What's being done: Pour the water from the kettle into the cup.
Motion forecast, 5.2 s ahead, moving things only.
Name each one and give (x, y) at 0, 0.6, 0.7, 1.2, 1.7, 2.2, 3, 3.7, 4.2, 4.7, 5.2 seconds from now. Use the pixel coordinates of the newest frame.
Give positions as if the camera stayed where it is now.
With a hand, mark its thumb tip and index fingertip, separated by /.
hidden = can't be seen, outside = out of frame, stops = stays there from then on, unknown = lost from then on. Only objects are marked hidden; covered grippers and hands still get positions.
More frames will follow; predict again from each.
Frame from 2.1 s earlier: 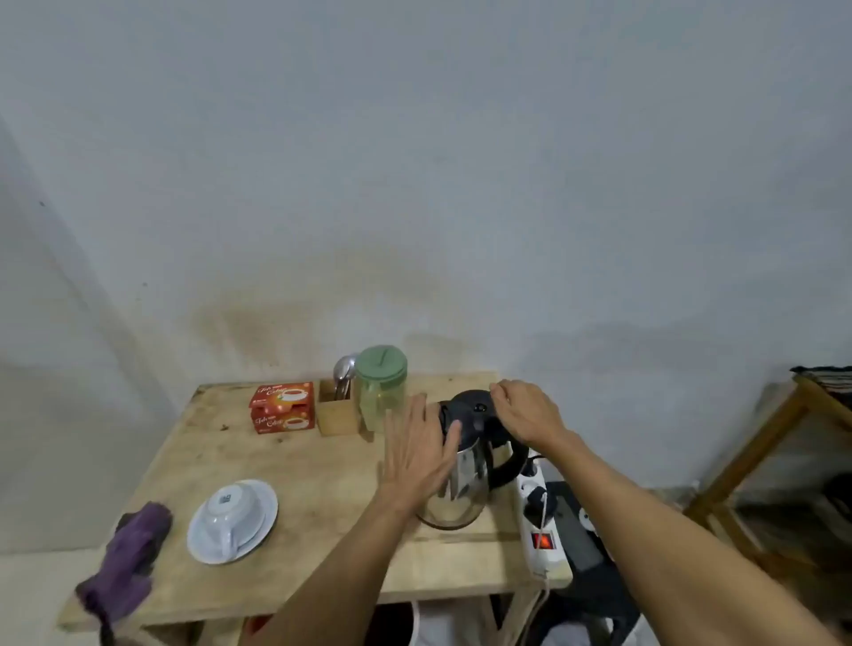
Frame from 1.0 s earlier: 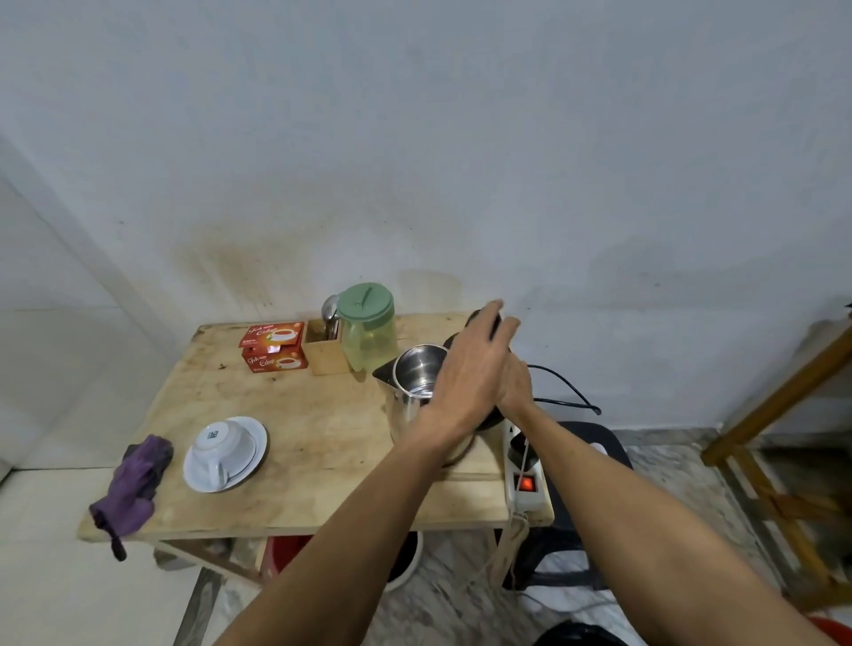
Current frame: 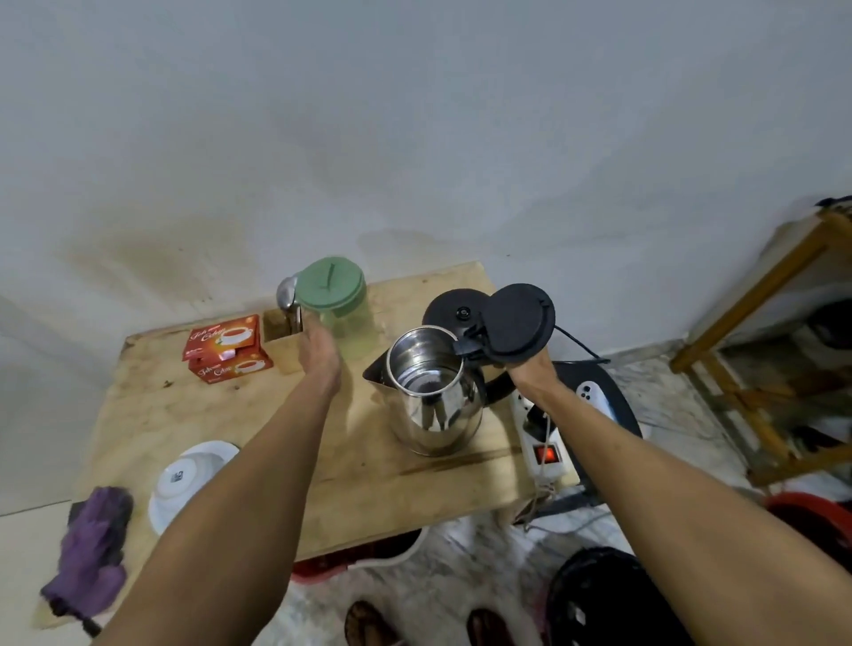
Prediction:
green plastic pitcher with lid: (338, 305) (342, 354) (338, 361) (317, 368) (319, 388) (315, 388) (314, 386) (315, 385) (314, 386) (328, 394) (307, 404)
left hand: (306, 311)/(318, 324) (291, 329)/(317, 356) (284, 333)/(306, 363) (255, 300)/(264, 351) (304, 297)/(277, 352) (320, 292)/(277, 339) (318, 292)/(277, 336) (317, 290)/(277, 330) (316, 289)/(276, 329) (291, 309)/(274, 358) (237, 374)/(253, 402)
right hand: (480, 347)/(489, 323) (487, 345)/(488, 329) (485, 343)/(486, 329) (487, 341)/(487, 340) (484, 342)/(488, 339) (484, 341)/(487, 339) (487, 342)/(488, 343) stops

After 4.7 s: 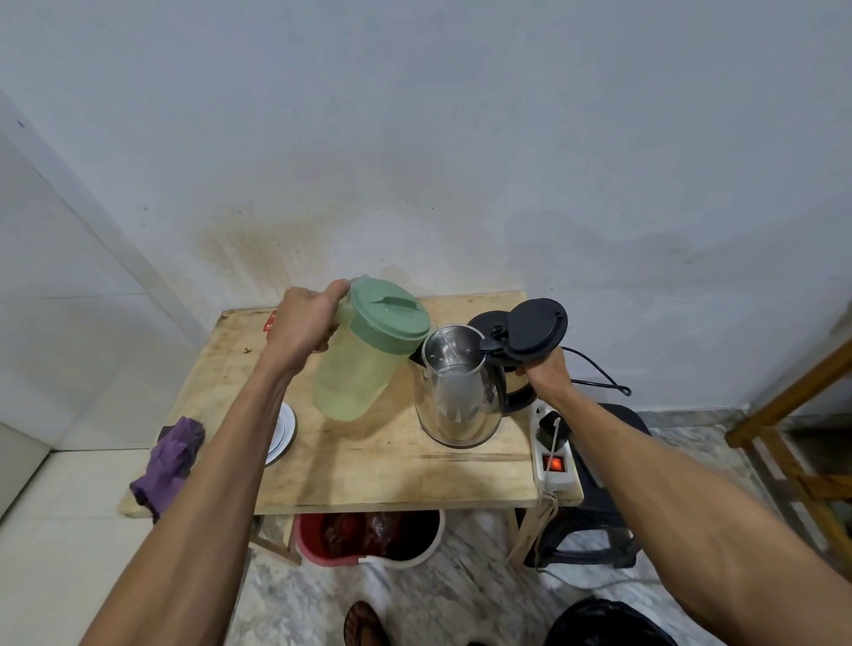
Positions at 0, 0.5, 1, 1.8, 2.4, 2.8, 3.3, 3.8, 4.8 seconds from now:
steel electric kettle with black lid and handle: (458, 390) (458, 388) (460, 391) (460, 390) (452, 379) (466, 389) (466, 387) (457, 383) (493, 303)
green plastic pitcher with lid: (369, 349) (352, 362) (384, 318) (388, 307) stops
left hand: (353, 281)/(334, 316) (305, 329)/(312, 353) (343, 306)/(368, 316) (353, 307)/(365, 321) (579, 343)/(572, 312) (470, 321)/(456, 291) (445, 355)/(426, 331) (391, 343)/(386, 330) (434, 433)/(414, 391)
right hand: (514, 349)/(514, 354) (513, 349)/(512, 351) (514, 353)/(515, 346) (514, 354)/(514, 350) (526, 328)/(523, 328) (524, 338)/(517, 360) (522, 338)/(513, 358) (518, 327)/(510, 348) (556, 257)/(544, 270)

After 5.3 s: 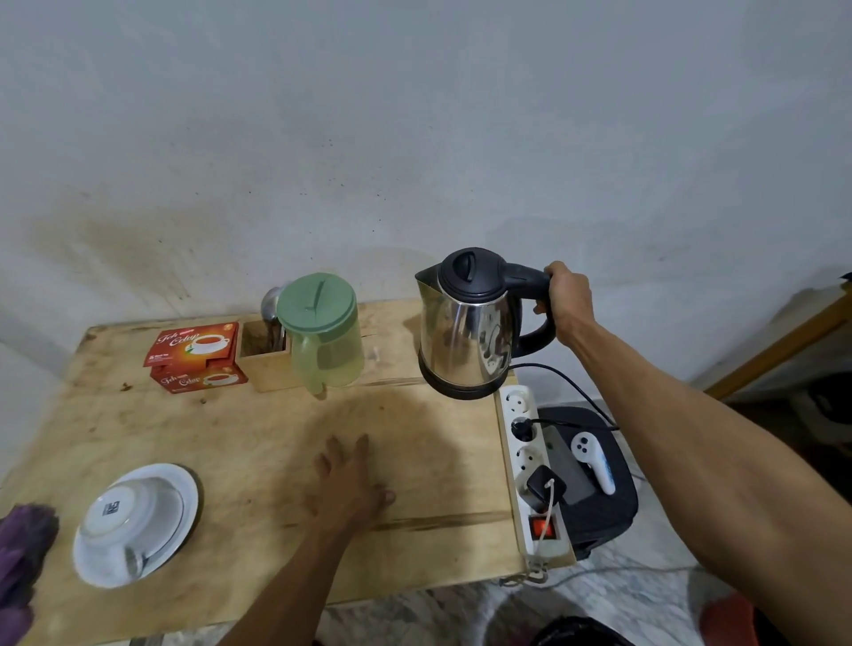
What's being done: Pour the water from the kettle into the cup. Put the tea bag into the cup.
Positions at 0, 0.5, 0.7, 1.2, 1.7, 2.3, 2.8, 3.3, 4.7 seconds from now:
white cup: (129, 517) (129, 517) (129, 517) (129, 517) (129, 517) (129, 517) (136, 507) (117, 497) (134, 510)
left hand: (394, 491)/(364, 433) (393, 490)/(364, 431) (394, 491)/(364, 432) (394, 489)/(364, 431) (341, 512)/(322, 490) (89, 597)/(93, 619) (94, 573)/(98, 577) (97, 567)/(92, 571) (91, 568)/(98, 540)
right hand: (550, 272)/(535, 286) (550, 267)/(540, 291) (553, 267)/(542, 294) (550, 266)/(546, 293) (467, 373)/(478, 377) (145, 553)/(147, 523) (122, 586)/(139, 581) (121, 552)/(126, 525) (158, 494)/(173, 512)

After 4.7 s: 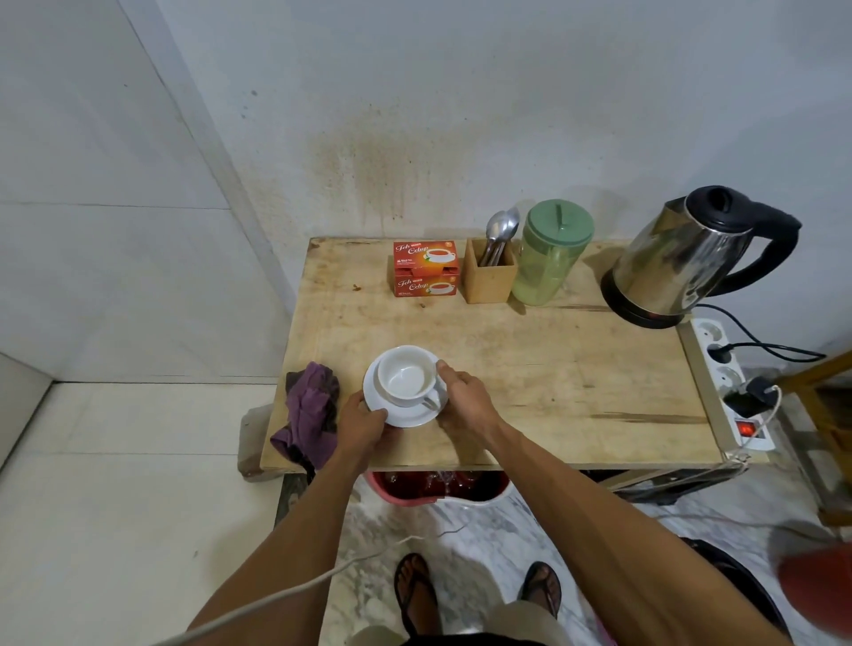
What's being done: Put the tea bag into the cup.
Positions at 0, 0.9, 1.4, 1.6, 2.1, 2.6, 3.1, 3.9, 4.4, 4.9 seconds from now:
white cup: (406, 377) (522, 363) stops
white saucer: (405, 390) (516, 376) stops
left hand: (384, 413)/(386, 394) (502, 395)/(510, 373) (479, 383)/(476, 377) (464, 394)/(455, 389) (475, 398)/(453, 373) (477, 397)/(454, 372) (476, 397)/(453, 370) (476, 398)/(454, 371) (480, 390)/(460, 376) (503, 394)/(496, 396)
right hand: (440, 362)/(436, 382) (553, 358)/(550, 378) (582, 369)/(567, 376) (580, 383)/(580, 379) (569, 396)/(579, 369) (568, 396)/(579, 371) (568, 396)/(578, 370) (568, 396)/(578, 369) (612, 364)/(621, 346) (763, 272)/(764, 265)

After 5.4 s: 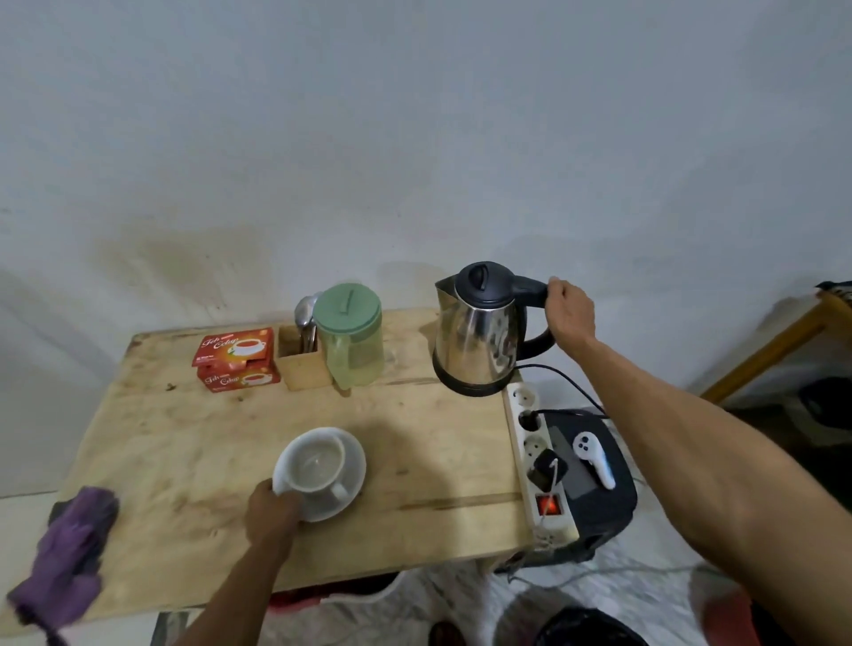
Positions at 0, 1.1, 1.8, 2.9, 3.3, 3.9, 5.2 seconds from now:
steel electric kettle with black lid and handle: (478, 330) (474, 330) (416, 400) (383, 431) (385, 429) stops
right hand: (558, 280)/(545, 301) (553, 263)/(537, 301) (449, 301)/(454, 336) (319, 353)/(339, 380) (319, 352)/(341, 380) (319, 349)/(341, 375) (318, 345)/(339, 370)

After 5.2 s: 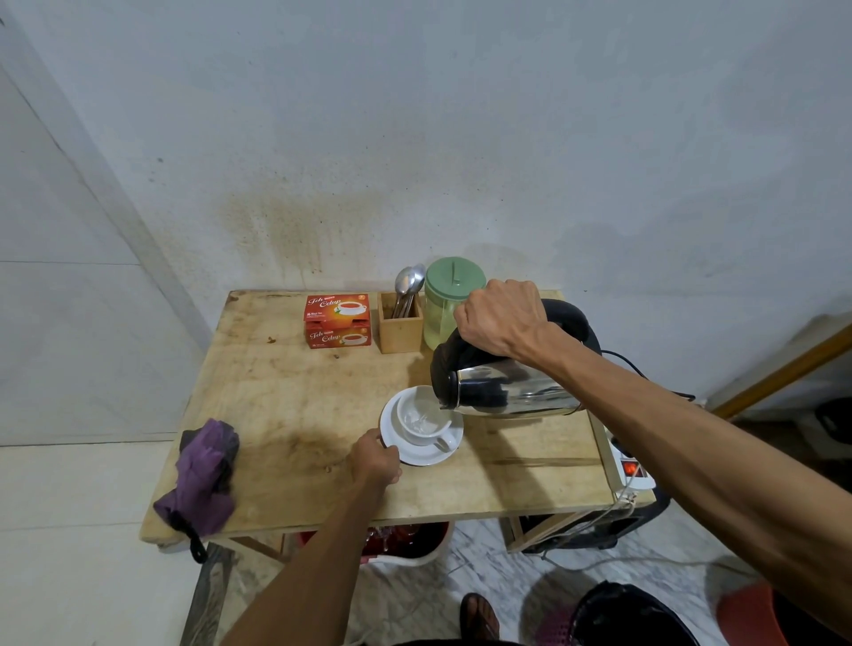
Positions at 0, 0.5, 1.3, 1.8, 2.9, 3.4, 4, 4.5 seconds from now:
steel electric kettle with black lid and handle: (513, 377) (514, 376) (517, 377) (515, 379) (541, 323) (565, 296) (570, 304) (569, 309)
right hand: (467, 300)/(491, 322) (468, 298)/(493, 323) (467, 301)/(494, 323) (477, 298)/(502, 321) (615, 281)/(609, 296) (635, 265)/(628, 275) (642, 273)/(636, 283) (645, 282)/(634, 289)

